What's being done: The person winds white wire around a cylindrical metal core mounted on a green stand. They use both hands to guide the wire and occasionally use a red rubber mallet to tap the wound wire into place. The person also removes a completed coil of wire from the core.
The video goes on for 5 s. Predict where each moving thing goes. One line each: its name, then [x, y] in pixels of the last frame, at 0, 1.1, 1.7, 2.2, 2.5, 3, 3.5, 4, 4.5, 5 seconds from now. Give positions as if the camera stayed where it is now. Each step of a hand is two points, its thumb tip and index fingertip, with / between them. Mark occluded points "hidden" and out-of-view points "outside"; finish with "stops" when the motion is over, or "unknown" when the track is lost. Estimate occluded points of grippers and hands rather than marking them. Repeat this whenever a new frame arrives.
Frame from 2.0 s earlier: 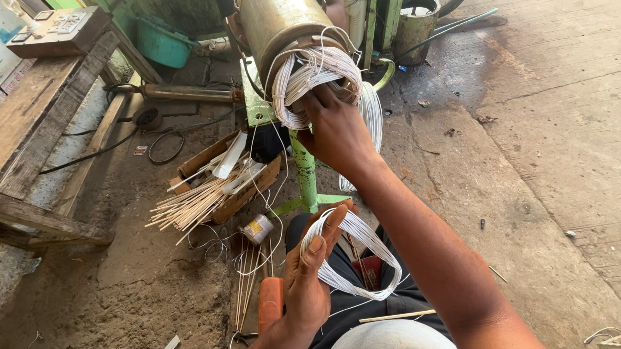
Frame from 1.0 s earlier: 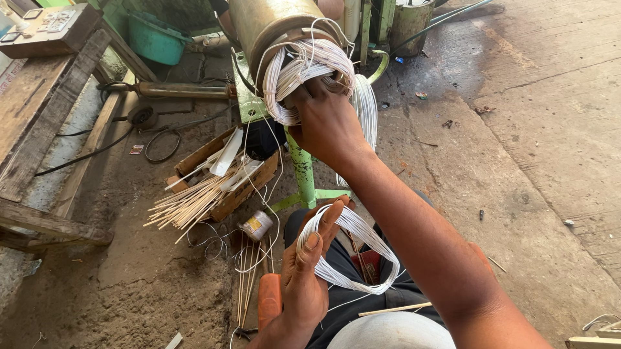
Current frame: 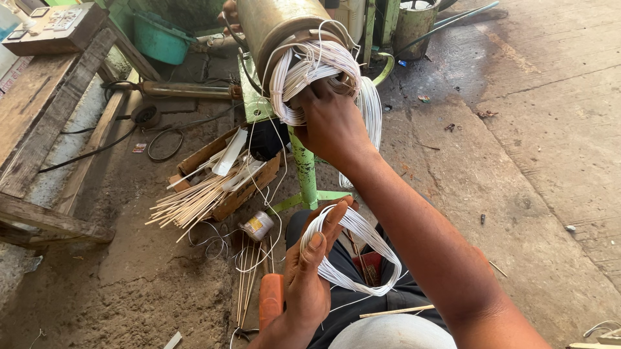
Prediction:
coil of white wire: [351, 249] [358, 233] [369, 224] [375, 220] [375, 216] [373, 206] [367, 195] [368, 187] [371, 181] [374, 165]
left hand: [314, 238]/[341, 209] [326, 205]/[349, 162] [317, 156]/[362, 140] [329, 145]/[361, 119] [317, 139]/[361, 130] [309, 178]/[292, 150] [343, 170]/[329, 134] [340, 159]/[325, 127] [315, 147]/[323, 105] [318, 132]/[317, 87]
right hand: [298, 129]/[300, 100] [367, 219]/[374, 173] [377, 208]/[375, 184] [389, 196]/[383, 154] [391, 181]/[375, 141] [374, 159]/[358, 117] [377, 142]/[354, 100] [379, 133]/[354, 89] [359, 114]/[352, 80] [354, 108]/[340, 77]

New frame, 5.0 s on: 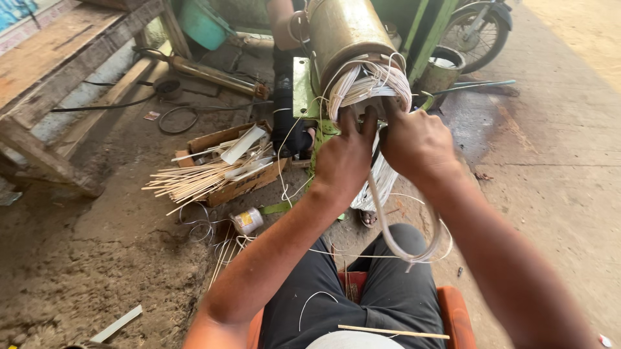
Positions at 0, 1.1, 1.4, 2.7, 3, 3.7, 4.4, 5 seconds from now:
coil of white wire: [396, 184] [393, 185] [395, 177] [398, 160] [393, 161] [386, 162] [376, 152] [371, 154]
left hand: [353, 143]/[365, 105] [358, 139]/[355, 107] [350, 134]/[364, 100] [370, 137]/[353, 116] [347, 133]/[339, 144] [366, 136]/[357, 125] [338, 137]/[333, 140] [346, 154]/[339, 123]
right hand: [394, 131]/[386, 102] [391, 131]/[391, 116] [389, 134]/[387, 98] [388, 125]/[399, 113] [404, 133]/[393, 111] [386, 131]/[388, 117] [381, 136]/[390, 109] [385, 137]/[379, 120]

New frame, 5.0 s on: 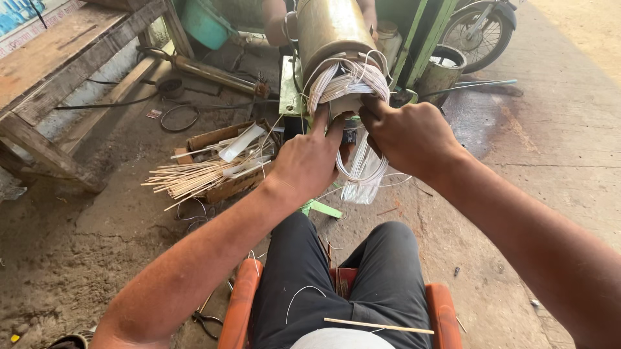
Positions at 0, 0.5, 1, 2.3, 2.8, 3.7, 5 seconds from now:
coil of white wire: [361, 147] [371, 141] [372, 143] [357, 137] [351, 117] [345, 114] hidden
left hand: [337, 148]/[330, 117] [330, 125]/[340, 117] [391, 49]/[396, 58] [370, 73]/[383, 61] [335, 148]/[342, 134] [327, 136]/[334, 117] [340, 139]/[327, 112]
right hand: [374, 131]/[369, 114] [373, 232]/[366, 220] [335, 127]/[342, 105] [327, 161]/[336, 116] [405, 149]/[373, 132] [381, 149]/[362, 126] [359, 128]/[357, 98]

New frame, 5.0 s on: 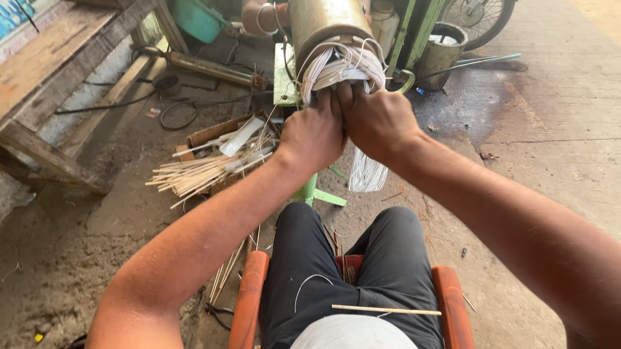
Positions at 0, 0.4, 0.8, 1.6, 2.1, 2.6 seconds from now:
left hand: [337, 129]/[323, 102] [332, 135]/[325, 102] [320, 63]/[324, 32] [331, 124]/[329, 97] [328, 114]/[332, 103] [321, 125]/[333, 100]
right hand: [356, 116]/[351, 85] [351, 114]/[350, 90] [343, 111]/[353, 108] [345, 122]/[347, 90] [358, 110]/[346, 102] [363, 116]/[349, 100]

